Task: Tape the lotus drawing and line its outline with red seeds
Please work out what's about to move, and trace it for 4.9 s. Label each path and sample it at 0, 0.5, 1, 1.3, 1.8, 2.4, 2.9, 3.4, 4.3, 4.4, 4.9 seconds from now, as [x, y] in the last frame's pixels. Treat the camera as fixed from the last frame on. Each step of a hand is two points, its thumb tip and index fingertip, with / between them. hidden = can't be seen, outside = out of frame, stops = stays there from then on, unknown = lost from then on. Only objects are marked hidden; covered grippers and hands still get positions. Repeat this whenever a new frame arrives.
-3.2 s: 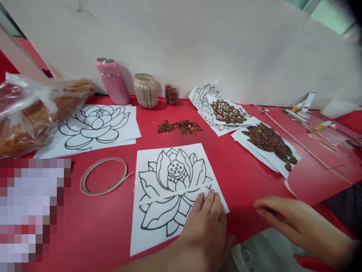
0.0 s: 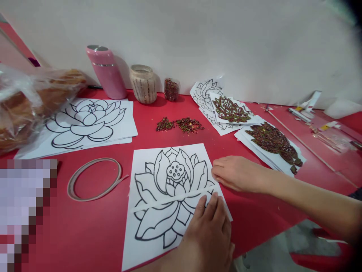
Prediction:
right hand: [217, 177]/[220, 181] [220, 185]/[219, 184] [229, 195]/[217, 190] [229, 197]/[219, 193] [229, 195]/[223, 193] [228, 195]/[221, 192] [228, 190]/[221, 184] [221, 187]/[220, 187] stops

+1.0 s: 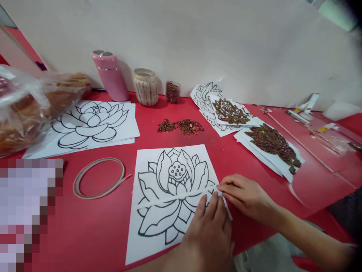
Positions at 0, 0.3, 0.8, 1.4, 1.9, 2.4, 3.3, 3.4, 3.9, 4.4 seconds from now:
right hand: [228, 194]/[217, 189] [229, 196]/[219, 192] [229, 194]/[223, 193] [228, 194]/[221, 191] [227, 189]/[221, 184] [221, 186]/[220, 186] [221, 186]/[221, 188] [221, 185]/[221, 187] [220, 184]/[221, 186] [209, 166]/[210, 167]

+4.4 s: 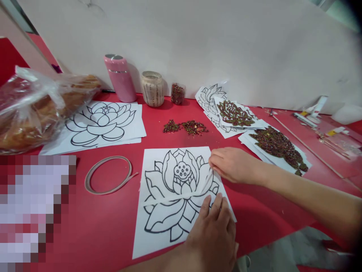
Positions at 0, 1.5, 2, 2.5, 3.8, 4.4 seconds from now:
thin roll of double-sided tape: [109, 175] [109, 175] [109, 175] [109, 175] [120, 179] [147, 193]
left hand: [241, 240]/[234, 211] [245, 245]/[232, 210] [242, 250]/[238, 222] [147, 238]/[158, 221] [126, 207]/[131, 201] [155, 219]/[160, 218]

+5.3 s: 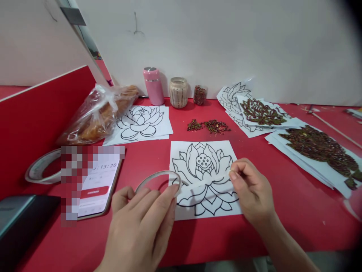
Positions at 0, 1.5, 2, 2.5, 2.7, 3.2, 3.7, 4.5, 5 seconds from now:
thin roll of double-sided tape: [158, 190] hidden hidden [144, 188] [145, 189] [147, 189] [146, 187] [149, 186] [148, 186]
right hand: [234, 173]/[234, 181] [245, 185]/[247, 188] [244, 185]/[246, 189] [244, 185]/[246, 189] [244, 185]/[246, 188] [243, 186]/[246, 189] [244, 184]/[246, 189] [243, 187]/[246, 191] [243, 187]/[246, 192]

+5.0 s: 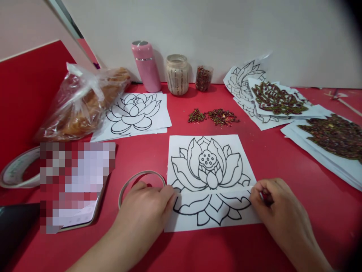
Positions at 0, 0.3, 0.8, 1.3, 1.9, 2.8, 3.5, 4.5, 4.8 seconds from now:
right hand: [254, 192]/[258, 196] [254, 192]/[258, 196] [253, 192]/[258, 196] [252, 192]/[258, 196] [258, 191]/[259, 192] [256, 192]/[261, 198] [257, 188]/[263, 184] [263, 191]/[268, 182] [192, 197]/[186, 187]

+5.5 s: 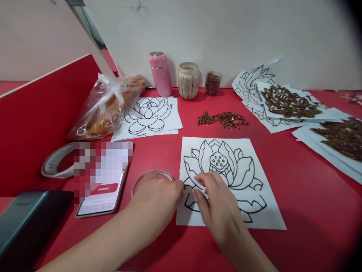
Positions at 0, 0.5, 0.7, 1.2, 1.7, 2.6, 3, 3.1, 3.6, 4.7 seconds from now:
thin roll of double-sided tape: [153, 187] [151, 188] [152, 186] [152, 185] [151, 184] [151, 187] [150, 189] [150, 190] [153, 191] [141, 183]
lotus drawing sheet with seed pod center: [223, 178] [223, 178] [223, 178] [220, 176] [218, 175] stops
left hand: [178, 191]/[173, 198] [177, 189]/[173, 197] [179, 187]/[174, 193] [181, 187]/[177, 195] [179, 187]/[174, 197] [175, 191]/[173, 199] [174, 190]/[173, 198] [174, 190]/[173, 197] [175, 194]/[175, 199] [164, 190]/[169, 192]
right hand: [201, 191]/[195, 182] [200, 190]/[194, 180] [203, 190]/[196, 180] [247, 170]/[248, 164] [244, 209]/[236, 183] [189, 189]/[188, 193] stops

